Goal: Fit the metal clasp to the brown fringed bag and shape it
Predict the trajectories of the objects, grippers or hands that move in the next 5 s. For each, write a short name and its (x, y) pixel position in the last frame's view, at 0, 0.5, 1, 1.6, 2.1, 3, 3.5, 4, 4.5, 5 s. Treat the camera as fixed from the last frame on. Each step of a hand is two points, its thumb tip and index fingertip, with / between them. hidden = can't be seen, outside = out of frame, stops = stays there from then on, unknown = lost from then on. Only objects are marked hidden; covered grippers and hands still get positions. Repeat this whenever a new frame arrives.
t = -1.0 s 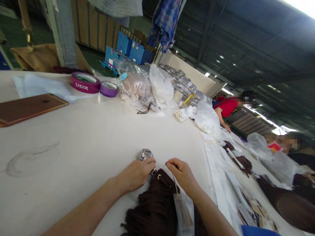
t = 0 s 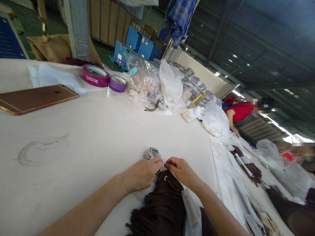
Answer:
brown fringed bag: (161, 208) (162, 209) (162, 211) (160, 213) (161, 215) (163, 209) (179, 196) (175, 200) (162, 211) (160, 214)
coiled wrapped strap with metal clasp: (152, 154) (153, 154) (154, 155) (155, 156) (156, 157) (158, 156) (155, 156) (154, 157) (157, 156) (160, 157)
hang tag with string: (191, 207) (191, 206) (192, 203) hidden hidden hidden hidden (191, 192) stops
left hand: (152, 172)/(162, 172) (152, 171)/(160, 171) (153, 168)/(155, 172) (155, 173)/(155, 178) (154, 172)/(156, 177) (156, 172)/(156, 176) unknown
right hand: (166, 165)/(166, 170) (164, 167)/(163, 171) (162, 171)/(161, 174) (161, 170)/(160, 174) (161, 170)/(161, 174) (161, 172)/(159, 174) (158, 173)/(155, 170) (159, 173)/(156, 170) (159, 171)/(156, 172) (163, 169)/(161, 169)

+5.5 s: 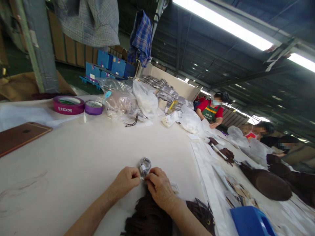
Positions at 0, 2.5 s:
brown fringed bag: (152, 218) (164, 197)
left hand: (137, 181)/(136, 183) (145, 181)/(142, 184)

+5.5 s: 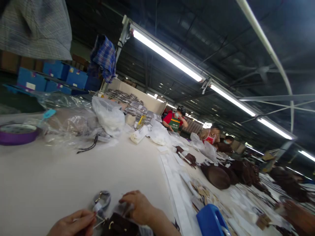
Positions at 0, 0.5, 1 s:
brown fringed bag: (124, 227) (122, 231) outside
hang tag with string: (124, 208) (124, 202) (124, 196)
right hand: (131, 215)/(120, 204) (125, 217)/(115, 209) (133, 196)/(126, 199)

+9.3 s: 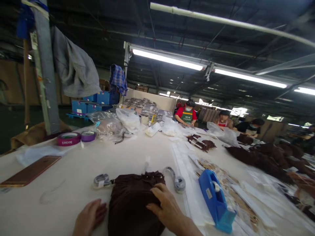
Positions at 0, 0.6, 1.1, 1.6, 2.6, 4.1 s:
brown fringed bag: (135, 202) (140, 202) (137, 205) (141, 200) (141, 196) (142, 191)
left hand: (104, 189)/(105, 190) (130, 208)/(133, 201) (123, 215)/(134, 197) (119, 205)/(126, 201) (112, 207)/(132, 204) (101, 209)/(104, 207)
right hand: (148, 208)/(149, 198) (170, 210)/(163, 186) (156, 213)/(154, 206) (162, 209)/(154, 201) (168, 212)/(154, 203) (170, 210)/(167, 209)

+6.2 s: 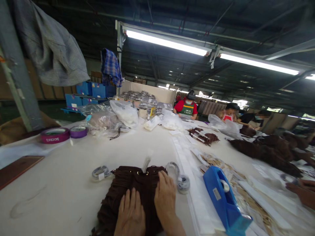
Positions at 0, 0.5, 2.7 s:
brown fringed bag: (134, 198) (137, 198) (136, 187)
left hand: (137, 210)/(138, 195) (132, 191)/(136, 177) (154, 168)/(149, 176)
right hand: (160, 185)/(157, 175) (149, 194)/(141, 191) (170, 194)/(168, 189)

